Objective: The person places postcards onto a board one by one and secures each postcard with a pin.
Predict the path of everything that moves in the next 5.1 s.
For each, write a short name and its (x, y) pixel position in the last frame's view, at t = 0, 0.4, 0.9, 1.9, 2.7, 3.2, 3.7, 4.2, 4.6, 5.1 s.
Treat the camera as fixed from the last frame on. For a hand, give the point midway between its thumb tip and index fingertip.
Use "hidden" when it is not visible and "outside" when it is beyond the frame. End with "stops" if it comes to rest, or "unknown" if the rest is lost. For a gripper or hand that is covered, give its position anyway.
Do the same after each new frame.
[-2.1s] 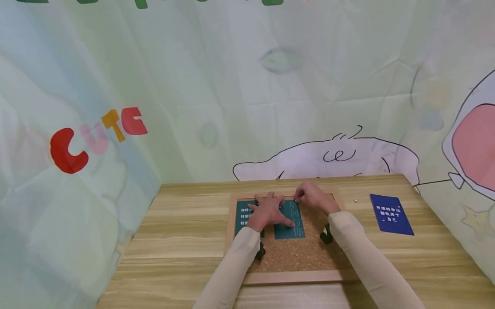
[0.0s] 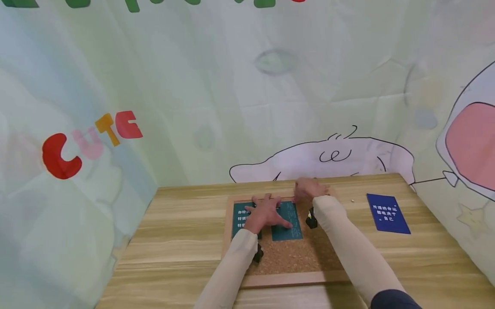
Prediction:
blue postcard with white text: (388, 214) (388, 214) (388, 214) (391, 214) (395, 215) (392, 216) (375, 201) (337, 205) (324, 212) (320, 214)
right hand: (286, 195) (285, 196) (298, 185) (384, 214) (388, 209) (381, 213) (362, 198) (326, 202) (313, 209) (309, 213)

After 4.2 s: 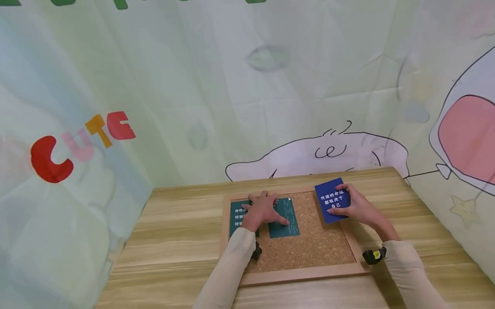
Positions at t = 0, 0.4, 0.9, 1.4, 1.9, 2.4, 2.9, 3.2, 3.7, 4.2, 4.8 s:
blue postcard with white text: (333, 201) (320, 209) (317, 211) stops
left hand: (274, 212) (274, 212) (274, 211) (274, 211) (274, 211) (286, 206) (302, 208) stops
right hand: (322, 198) (309, 205) (305, 209) (306, 212) (306, 211) (306, 211) (306, 212) (306, 211) (329, 194) (338, 195) (337, 195)

